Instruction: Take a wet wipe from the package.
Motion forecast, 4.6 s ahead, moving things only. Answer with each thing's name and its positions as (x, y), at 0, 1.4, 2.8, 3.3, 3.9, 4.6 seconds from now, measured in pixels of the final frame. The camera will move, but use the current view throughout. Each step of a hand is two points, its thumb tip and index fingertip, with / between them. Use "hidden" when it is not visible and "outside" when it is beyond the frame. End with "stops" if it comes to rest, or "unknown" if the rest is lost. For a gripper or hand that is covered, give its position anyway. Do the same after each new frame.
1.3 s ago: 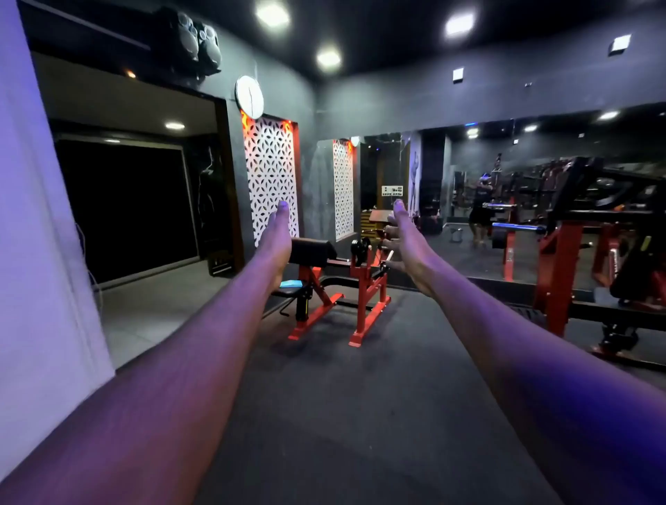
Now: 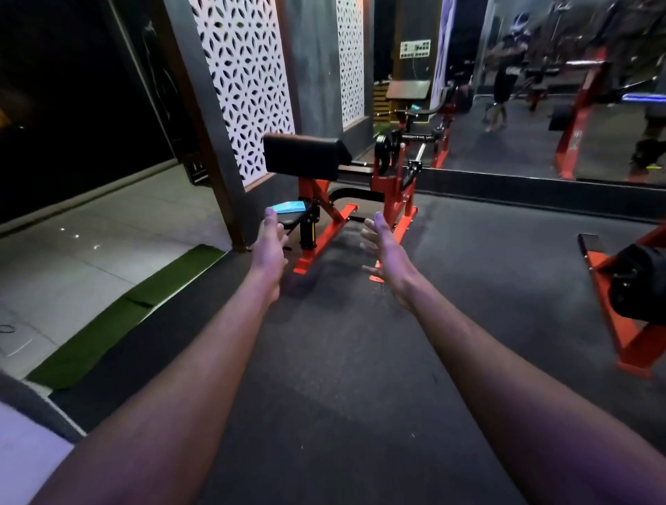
left hand: (270, 208)/(279, 213) (270, 171)/(273, 177) (284, 202)/(279, 207) (283, 197)/(284, 196) (283, 203)/(284, 205) (284, 204)/(285, 206)
right hand: (377, 212)/(366, 218) (298, 162)/(295, 163) (289, 202)/(287, 202) (292, 201)/(286, 202) (285, 203)/(284, 206) (285, 205)/(286, 206)

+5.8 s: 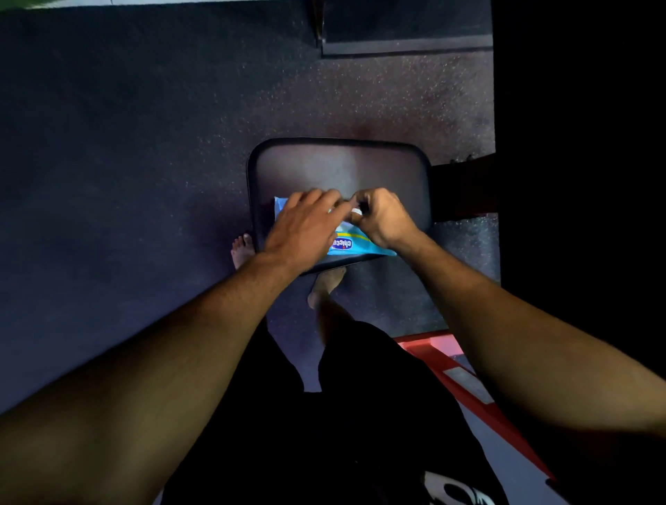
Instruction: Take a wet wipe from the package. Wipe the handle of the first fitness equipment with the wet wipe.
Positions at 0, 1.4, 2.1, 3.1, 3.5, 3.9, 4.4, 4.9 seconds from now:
blue wet wipe package: (335, 228) (332, 229) (337, 230) (347, 237) (347, 237) (347, 237) (347, 237) hidden
white wet wipe: hidden (354, 229) (375, 221) outside hidden outside outside outside
left hand: (329, 233)/(340, 209) (326, 233)/(328, 226) (325, 229)/(339, 167) (603, 458)/outside unknown
right hand: (346, 216)/(348, 216) (360, 223)/(359, 224) (384, 211)/(370, 196) outside outside outside outside outside

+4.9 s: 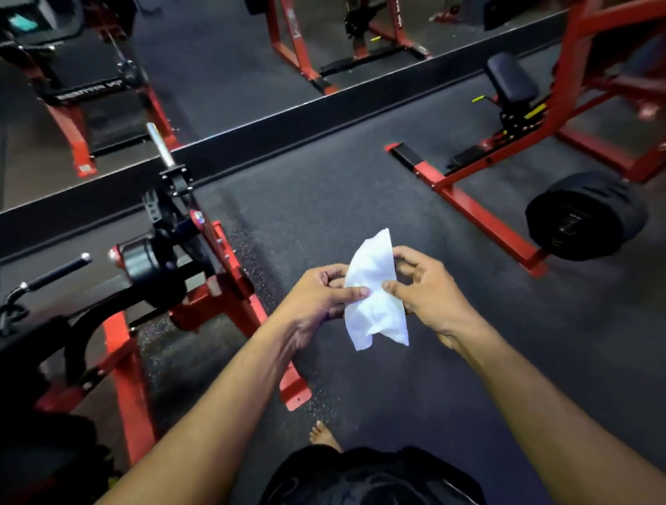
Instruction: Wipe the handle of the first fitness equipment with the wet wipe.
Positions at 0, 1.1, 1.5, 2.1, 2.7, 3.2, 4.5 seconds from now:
white wet wipe: (375, 292) (347, 104) (310, 65) (262, 20) (178, 16) (104, 19) (57, 72)
left hand: (367, 295)/(364, 283) (331, 101)/(328, 87) (301, 55)/(293, 48) (248, 11)/(249, 6) (164, 8)/(163, 9) (100, 20)/(84, 17) (59, 74)/(61, 77)
right hand: (386, 285)/(376, 256) (355, 92)/(347, 91) (314, 66)/(310, 52) (264, 18)/(262, 14) (177, 8)/(172, 4) (96, 11)/(91, 8) (52, 68)/(53, 75)

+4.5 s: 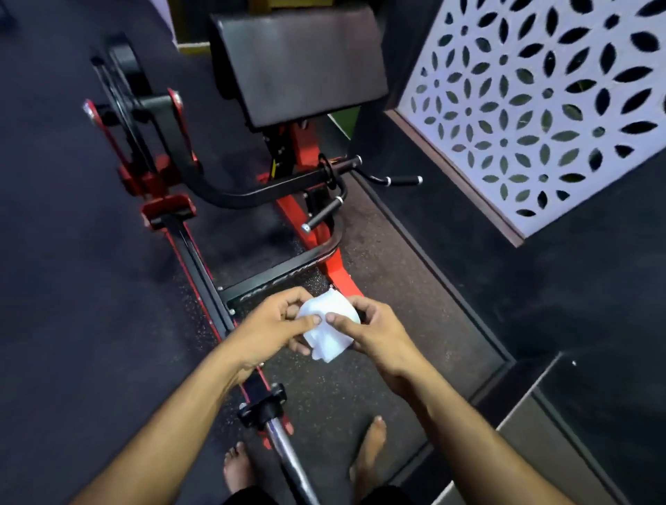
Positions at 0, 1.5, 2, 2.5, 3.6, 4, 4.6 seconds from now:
white wet wipe: (329, 324) (460, 188) (448, 169) (409, 176) stops
left hand: (320, 318)/(318, 317) (408, 194)/(406, 187) (398, 189)/(394, 177) (392, 188)/(388, 185) stops
right hand: (327, 315)/(328, 310) (472, 179)/(463, 180) (458, 161)/(448, 161) (409, 180)/(404, 175) (414, 184)/(410, 173) (412, 184)/(409, 178) (412, 179)/(409, 175)

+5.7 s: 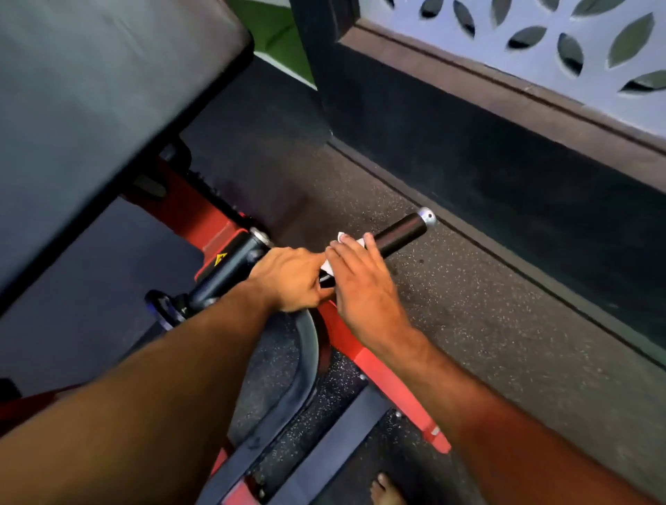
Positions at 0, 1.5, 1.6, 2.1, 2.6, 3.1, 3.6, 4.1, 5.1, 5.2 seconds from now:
white wet wipe: (338, 256) (406, 222) (399, 228) (408, 214) (387, 225) (376, 237) (373, 245) (346, 262) (410, 245) (394, 257)
left hand: (338, 284)/(335, 260) (367, 281)/(353, 266) (366, 281)/(352, 266) (365, 278)/(354, 263) (376, 278)/(353, 258) (363, 279)/(350, 262) (355, 276)/(344, 264) (349, 281)/(347, 275) (351, 285)/(344, 269) (351, 285)/(346, 269)
right hand: (342, 279)/(334, 253) (405, 223)/(411, 218) (399, 234)/(402, 224) (412, 213)/(411, 212) (394, 221)/(393, 222) (382, 240)/(376, 233) (382, 255)/(377, 231) (348, 279)/(348, 252) (407, 245)/(410, 244) (396, 256)/(398, 254)

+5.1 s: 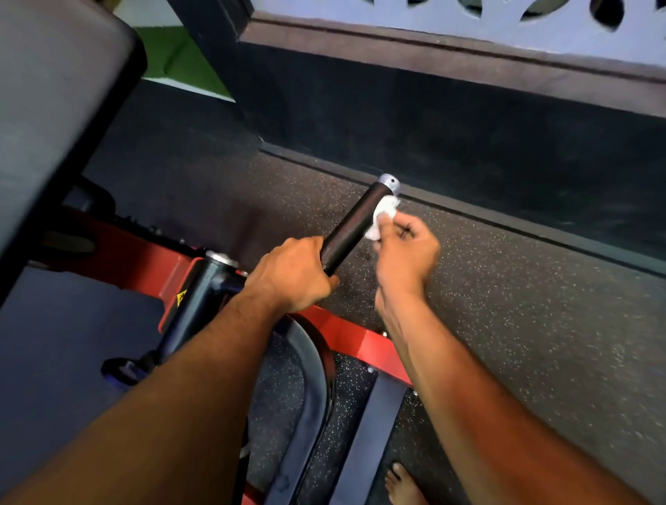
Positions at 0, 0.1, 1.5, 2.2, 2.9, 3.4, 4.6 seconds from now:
white wet wipe: (383, 216) (371, 233) (345, 265) (361, 192) (378, 215) (376, 187) (350, 211)
left hand: (335, 277)/(323, 263) (335, 277)/(325, 263) (341, 235)/(339, 216) (337, 239)/(324, 242) (339, 239)/(326, 242) (337, 239)/(323, 244) (330, 250)/(312, 253)
right hand: (379, 218)/(382, 215) (372, 232)/(374, 229) (344, 262)/(347, 258) (374, 211)/(369, 206) (385, 224)/(382, 211) (387, 198)/(366, 188) (356, 206)/(366, 214)

